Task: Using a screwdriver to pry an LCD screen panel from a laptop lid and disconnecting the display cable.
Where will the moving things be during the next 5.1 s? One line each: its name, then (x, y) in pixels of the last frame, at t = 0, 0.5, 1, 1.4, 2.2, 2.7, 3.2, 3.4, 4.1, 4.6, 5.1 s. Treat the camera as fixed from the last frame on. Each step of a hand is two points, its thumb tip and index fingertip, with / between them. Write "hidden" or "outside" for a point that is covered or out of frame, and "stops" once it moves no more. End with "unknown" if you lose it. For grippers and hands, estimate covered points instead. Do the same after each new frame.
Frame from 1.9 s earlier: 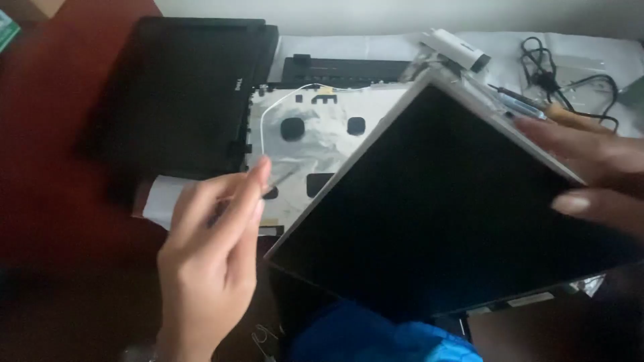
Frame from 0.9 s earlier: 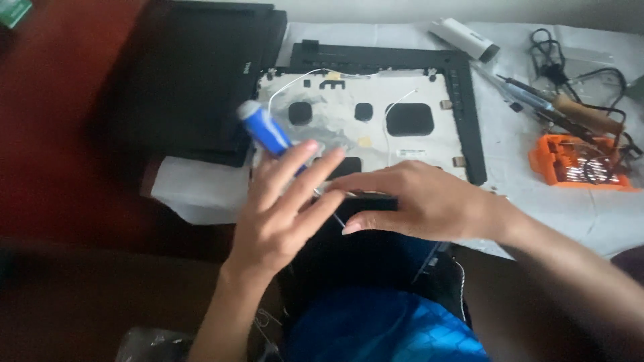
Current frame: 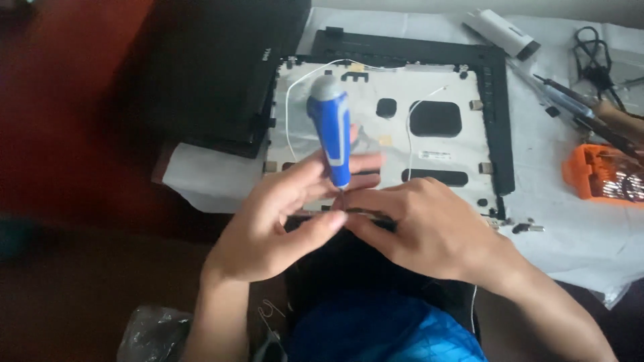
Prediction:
blue and grey screwdriver: (335, 146) (266, 94) (286, 100) (295, 88) (369, 64) (367, 65) (387, 56) (385, 57) (391, 59) (381, 61) (395, 61)
black LCD screen panel: (372, 259) (379, 249) (387, 252) (414, 240) (410, 213) (409, 208) (416, 195) (417, 194) (423, 205) (424, 211) (425, 215)
left hand: (346, 217)/(362, 139) (305, 132)/(302, 101) (322, 148)/(318, 110) (336, 128)/(333, 84) (378, 101)/(380, 60) (375, 101)/(374, 61) (385, 108)/(391, 79) (382, 105)/(388, 79) (390, 113)/(386, 119) (386, 118)/(388, 107) (394, 117)/(385, 127)
right hand: (345, 223)/(331, 212) (362, 213)/(330, 196) (374, 217)/(343, 196) (442, 204)/(399, 182) (385, 176)/(383, 177) (381, 170)/(375, 167) (372, 73)/(377, 52) (374, 73)/(375, 38) (381, 78)/(385, 67) (384, 76)/(355, 58) (386, 74)/(376, 62)

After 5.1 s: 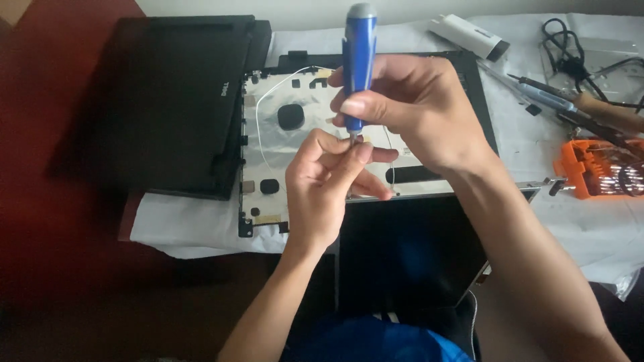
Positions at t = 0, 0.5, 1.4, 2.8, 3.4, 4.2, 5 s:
blue and grey screwdriver: (357, 88) (348, 93) (345, 91) (351, 87) (341, 89) (337, 90) (306, 98)
left hand: (366, 150)/(358, 160) (360, 153)/(351, 157) (347, 68)/(353, 7) (373, 114)/(354, 92) (357, 128)/(351, 108) (350, 126)/(353, 108) (347, 152)/(333, 154)
right hand: (348, 105)/(336, 91) (344, 118)/(321, 86) (343, 108)/(323, 113) (336, 157)/(327, 165) (336, 168)/(321, 170) (338, 171)/(321, 161) (334, 174)/(329, 172)

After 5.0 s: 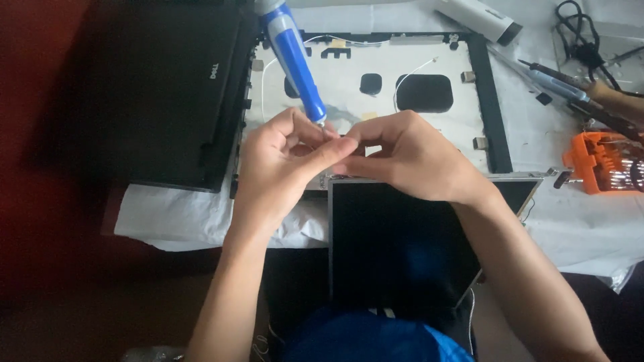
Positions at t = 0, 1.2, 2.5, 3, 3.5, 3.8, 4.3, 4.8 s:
blue and grey screwdriver: (304, 82) (327, 78) (261, 103) (340, 106) (323, 64) (305, 90) (314, 62) (416, 46)
black LCD screen panel: (413, 243) (412, 248) (433, 237) (433, 237) (433, 237) (402, 246) (392, 240) (390, 241)
left hand: (349, 145)/(333, 147) (358, 138)/(337, 140) (326, 136)/(319, 144) (386, 129)/(382, 133) (354, 106)/(343, 117) (327, 138)/(318, 144) (359, 123)/(360, 132) (424, 124)/(429, 118)
right hand: (334, 169)/(328, 166) (334, 192)/(338, 180) (373, 128)/(371, 124) (628, 144)/(629, 134) (546, 178)/(522, 163) (508, 221)/(502, 188) (489, 198)/(481, 166) (488, 204)/(480, 175)

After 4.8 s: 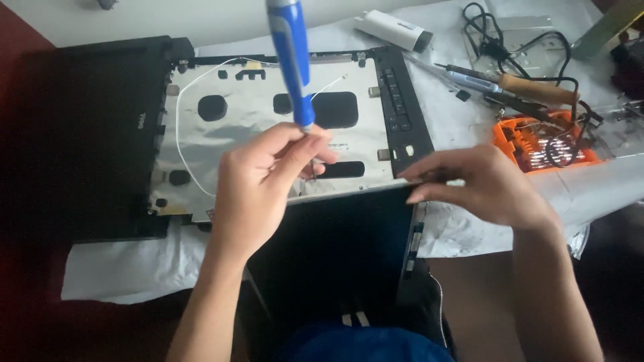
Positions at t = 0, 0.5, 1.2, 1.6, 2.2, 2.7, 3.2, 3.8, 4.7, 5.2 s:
blue and grey screwdriver: (297, 80) (227, 105) (197, 110) (207, 113) (205, 115) (214, 116) (210, 123) (196, 125) (212, 116) (223, 113)
black LCD screen panel: (334, 255) (325, 262) (307, 264) (307, 264) (307, 264) (307, 264) (307, 264) (319, 262) (326, 257) (326, 257)
left hand: (320, 148)/(328, 141) (265, 166)/(281, 157) (229, 172)/(244, 165) (238, 172)/(244, 150) (239, 174)/(246, 158) (242, 178)/(257, 164) (223, 187)/(244, 165) (191, 240)/(202, 218) (207, 207)/(214, 188) (262, 188)/(253, 192)
right hand: (414, 206)/(403, 179) (408, 212)/(394, 187) (190, 144)/(182, 138) (203, 150)/(198, 130) (202, 152)/(201, 145) (209, 154)/(219, 157) (210, 154)/(192, 161) (206, 155)/(189, 166) (217, 145)/(200, 146) (219, 148)/(204, 131)

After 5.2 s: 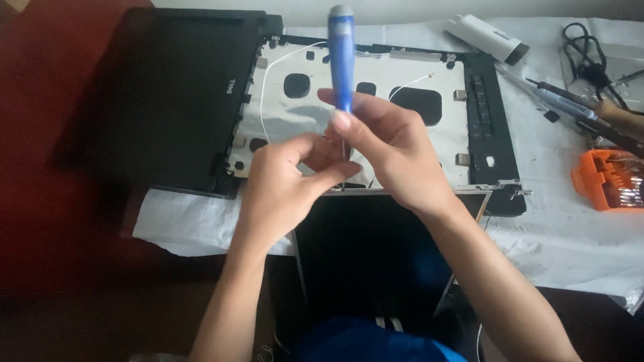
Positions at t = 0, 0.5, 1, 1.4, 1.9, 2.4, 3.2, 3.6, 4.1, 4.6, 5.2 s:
blue and grey screwdriver: (343, 85) (347, 86) (341, 87) (330, 93) (320, 85) (317, 89) (321, 76) (512, 74) (462, 73) (466, 75) (450, 88)
left hand: (358, 166)/(345, 169) (361, 166)/(343, 163) (347, 164)/(359, 150) (360, 166)/(341, 167) (349, 157)/(335, 162) (347, 161)/(331, 168) (375, 152)/(363, 147) (485, 150)/(488, 148) (456, 151)/(444, 170) (456, 157)/(450, 166) (457, 173)/(452, 108)
right hand: (340, 117)/(317, 100) (339, 119)/(317, 107) (332, 124)/(309, 111) (342, 127)/(327, 119) (337, 189)/(332, 172) (382, 176)/(375, 148) (631, 160)/(635, 142) (558, 104)/(543, 78) (447, 103)/(453, 76) (454, 101)/(452, 82) (460, 107)/(443, 78)

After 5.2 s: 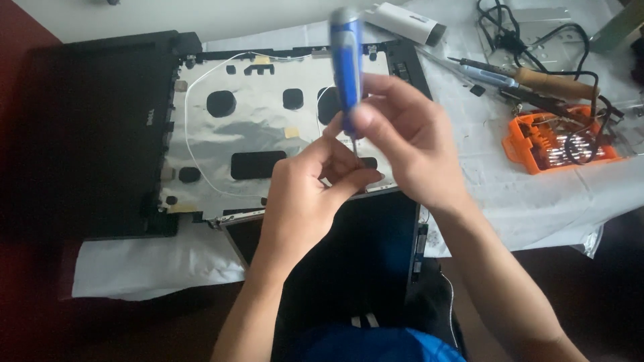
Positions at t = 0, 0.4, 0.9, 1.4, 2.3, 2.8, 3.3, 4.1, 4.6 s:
blue and grey screwdriver: (350, 96) (351, 89) (351, 89) (391, 87) (343, 84) (335, 97) (330, 97) (428, 69) (421, 70)
left hand: (378, 177)/(360, 113) (370, 172)/(373, 160) (374, 168)/(374, 173) (373, 171)/(380, 167) (355, 163)/(355, 148) (362, 169)/(359, 158) (365, 167)/(360, 160) (433, 155)/(434, 143) (430, 162)/(425, 159)
right hand: (357, 116)/(342, 86) (348, 111)/(341, 112) (345, 116)/(343, 106) (343, 115)/(331, 110) (360, 188)/(354, 194) (360, 187)/(355, 185) (422, 150)/(416, 146) (511, 91)/(502, 78) (413, 103)/(416, 88)

